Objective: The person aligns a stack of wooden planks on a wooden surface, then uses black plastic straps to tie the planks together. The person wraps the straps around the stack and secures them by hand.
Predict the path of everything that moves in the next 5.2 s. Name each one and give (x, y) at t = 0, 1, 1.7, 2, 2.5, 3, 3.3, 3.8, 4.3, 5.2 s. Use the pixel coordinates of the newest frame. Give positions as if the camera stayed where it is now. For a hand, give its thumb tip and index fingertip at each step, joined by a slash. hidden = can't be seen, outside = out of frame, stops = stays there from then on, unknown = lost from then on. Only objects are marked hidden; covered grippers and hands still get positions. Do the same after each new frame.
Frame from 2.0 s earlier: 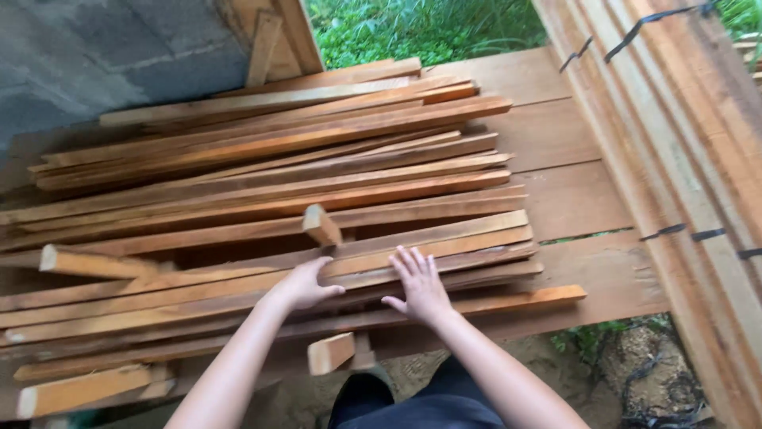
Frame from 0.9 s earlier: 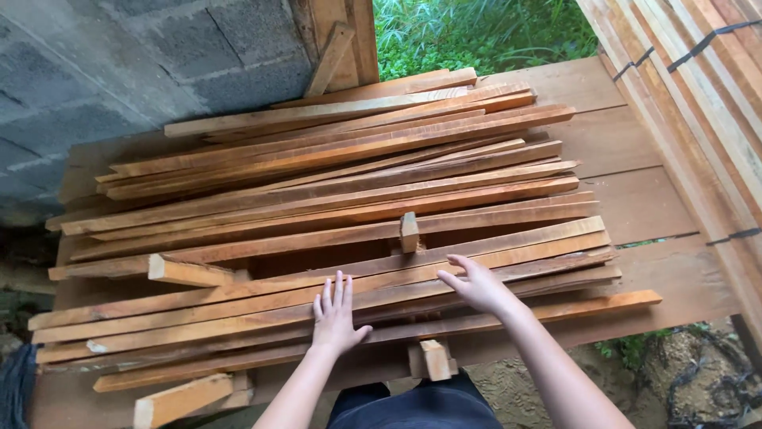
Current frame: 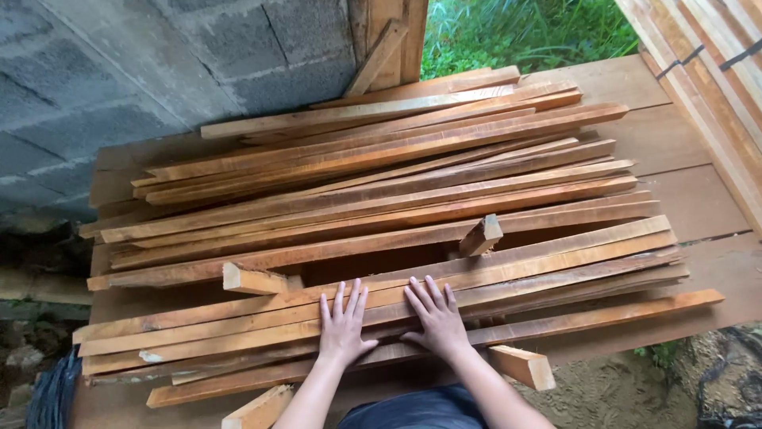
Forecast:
long wooden plank: (417, 347) (413, 343) (404, 330) (399, 327) (404, 322) (400, 314) (395, 316) (398, 319) (407, 317) (412, 316)
stack of wooden planks: (387, 298) (383, 304) (383, 304) (383, 304) (383, 304) (383, 304) (376, 306) (394, 305) (435, 292) (460, 291)
left hand: (376, 346)/(363, 286) (351, 373)/(351, 350) (367, 355)/(367, 338) (367, 352)/(366, 336) (365, 347)/(362, 326) (365, 358)/(360, 324) (392, 344)/(377, 293) (443, 338)/(425, 283) (476, 329)/(463, 268) (529, 311)/(488, 264)
right hand: (407, 340)/(409, 288) (441, 352)/(433, 335) (420, 346)/(412, 331) (419, 341)/(416, 325) (424, 336)/(416, 318) (414, 344)/(410, 308) (412, 347)/(408, 305) (540, 282)/(534, 257) (556, 311)/(549, 250) (585, 273)/(581, 244)

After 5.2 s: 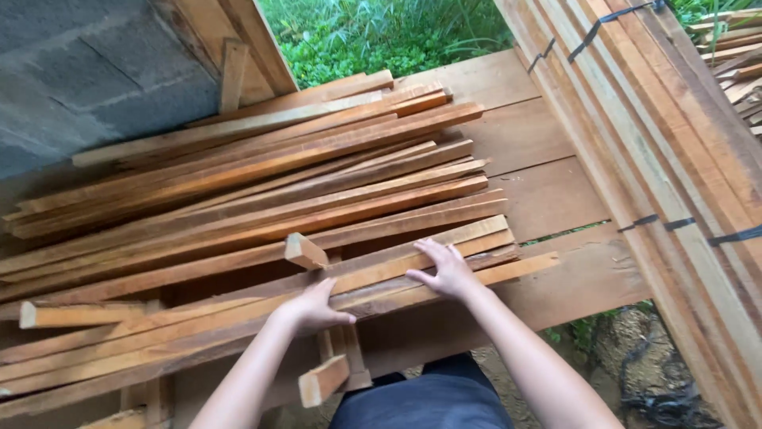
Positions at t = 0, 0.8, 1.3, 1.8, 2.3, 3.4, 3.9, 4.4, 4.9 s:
long wooden plank: (256, 334) (309, 320) (309, 328) (312, 322) (309, 328) (274, 339) (251, 349) (248, 342) (237, 343)
stack of wooden planks: (244, 312) (301, 297) (303, 298) (306, 294) (304, 300) (261, 313) (251, 319) (246, 317) (235, 318)
left hand: (352, 322)/(332, 276) (430, 314)/(432, 260) (430, 315)/(432, 260) (435, 316)/(434, 260) (432, 313)/(436, 261) (428, 300)/(417, 268) (259, 364)/(250, 308) (259, 363)/(245, 294) (256, 361)/(244, 295)
right hand: (409, 280)/(415, 250) (536, 221)/(510, 234) (514, 230)/(492, 236) (527, 224)/(497, 237) (521, 230)/(490, 245) (456, 300)/(442, 249) (460, 300)/(442, 247) (449, 306)/(444, 245) (358, 337)/(357, 270)

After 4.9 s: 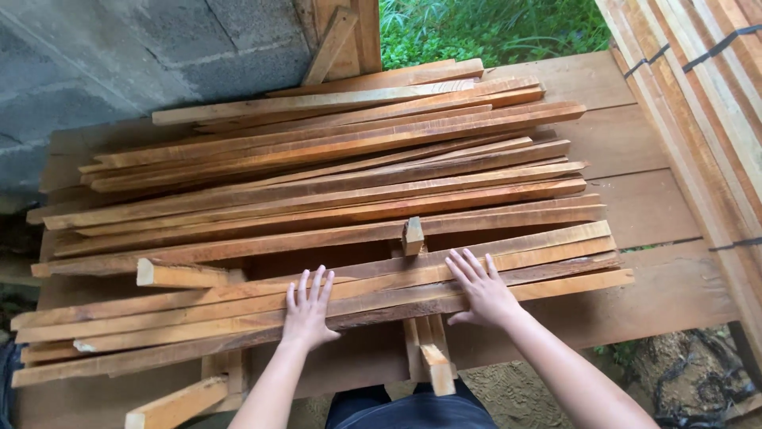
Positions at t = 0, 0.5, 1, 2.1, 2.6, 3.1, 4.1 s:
long wooden plank: (339, 319) (311, 322) (303, 319) (283, 318) (273, 320) (219, 334) (187, 346)
stack of wooden planks: (327, 294) (312, 294) (305, 292) (305, 298) (290, 295) (218, 306) (226, 316)
left hand: (337, 339)/(329, 272) (336, 338)/(326, 271) (338, 332)/(330, 281) (333, 325)/(331, 284) (329, 322)/(318, 290) (262, 414)/(269, 405) (157, 350)/(186, 347)
right hand: (448, 326)/(450, 259) (441, 323)/(440, 248) (331, 287)/(347, 249) (314, 268)/(355, 268) (321, 251)/(336, 252) (253, 295)/(241, 295) (133, 331)/(184, 304)

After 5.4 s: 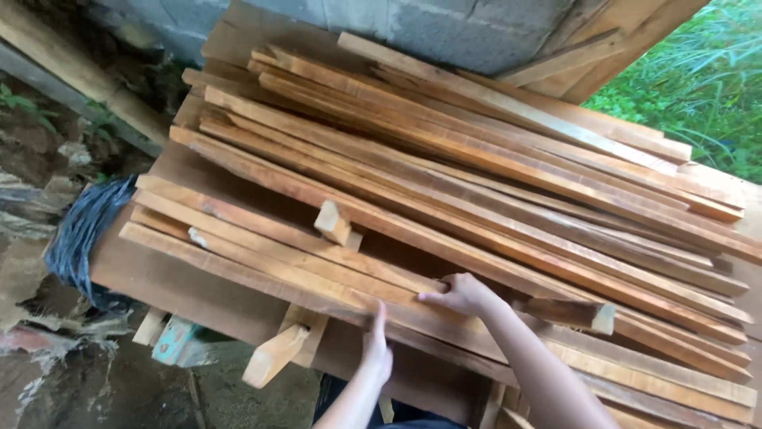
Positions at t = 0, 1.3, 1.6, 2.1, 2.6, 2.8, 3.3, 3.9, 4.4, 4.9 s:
long wooden plank: (387, 331) (390, 330) (387, 325) (392, 331) (408, 342) (407, 339) (407, 330) (396, 335) (378, 325) (374, 317)
stack of wooden planks: (399, 304) (400, 299) (397, 297) (412, 306) (424, 316) (423, 313) (423, 304) (419, 307) (392, 297) (386, 294)
left hand: (385, 307)/(371, 319) (369, 297)/(372, 300) (362, 293)/(370, 294) (394, 323)/(354, 319) (398, 355)/(413, 291) (400, 350)/(415, 288) (394, 341)/(419, 292) (395, 339)/(424, 303) (401, 335)/(426, 308) (397, 359)/(391, 333)
right hand: (420, 296)/(449, 295) (403, 294)/(426, 278) (396, 289)/(416, 273) (412, 313)/(439, 282) (425, 370)/(458, 307) (424, 367)/(457, 306) (429, 354)/(448, 304) (430, 284)/(457, 303) (424, 285)/(439, 295) (364, 298)/(365, 289)

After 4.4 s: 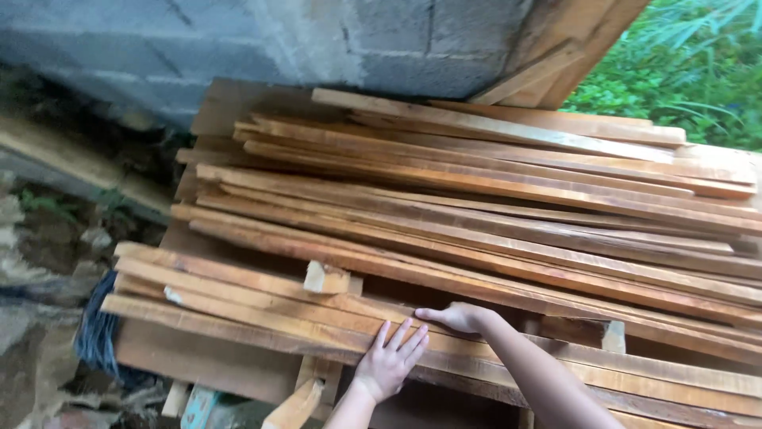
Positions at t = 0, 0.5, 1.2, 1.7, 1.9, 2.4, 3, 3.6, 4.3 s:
long wooden plank: (381, 363) (366, 360) (334, 347) (338, 341) (339, 338) (328, 339) (308, 328) stops
stack of wooden planks: (387, 334) (371, 334) (330, 316) (334, 313) (335, 310) (331, 312) (314, 299) stops
left hand: (406, 370)/(425, 339) (391, 401)/(383, 374) (281, 321)/(290, 322) (284, 321)/(293, 325) (282, 318)/(292, 321) (283, 319)/(293, 316) (173, 375)/(173, 375) (118, 342)/(121, 335) (132, 342)/(126, 333)
right hand: (417, 316)/(439, 321) (354, 341)/(352, 333) (262, 284)/(307, 285) (260, 291)/(305, 291) (261, 287)/(304, 281) (267, 285)/(311, 277) (154, 329)/(167, 313) (133, 332)/(147, 331) (140, 331)/(148, 328)

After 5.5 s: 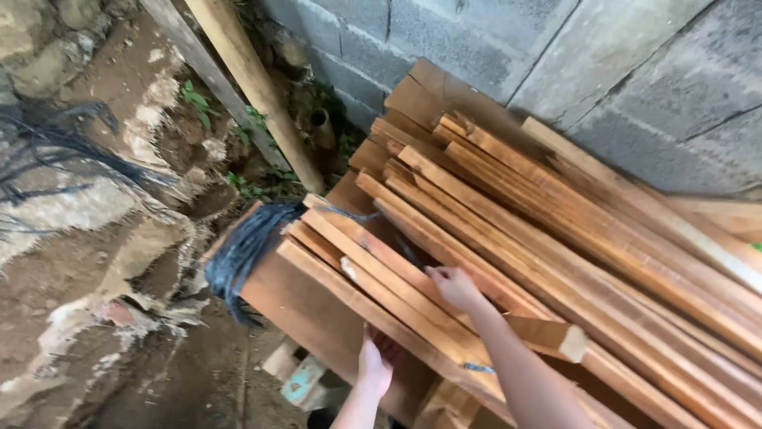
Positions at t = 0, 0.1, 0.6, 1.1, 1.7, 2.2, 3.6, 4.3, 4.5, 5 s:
black plastic strap: (405, 247) (431, 269) (404, 322) (376, 379) (346, 353) (464, 282) (460, 301) (448, 310) (452, 309) (441, 306)
left hand: (366, 326)/(385, 323) (368, 326)/(389, 317) (370, 316)/(402, 312) (388, 345)/(396, 343) (384, 349)/(362, 336) (395, 378)/(390, 380) (467, 306)/(467, 303) (476, 283)/(470, 269) (471, 291)/(455, 277) (437, 304)/(433, 311)
right hand: (429, 271)/(431, 274) (429, 269)/(437, 284) (432, 278)/(427, 289) (442, 277)/(441, 283) (445, 272)/(455, 286) (458, 278)/(457, 273) (462, 301)/(460, 295) (454, 302)/(451, 300) (462, 295)/(455, 293) (458, 311)/(459, 301)

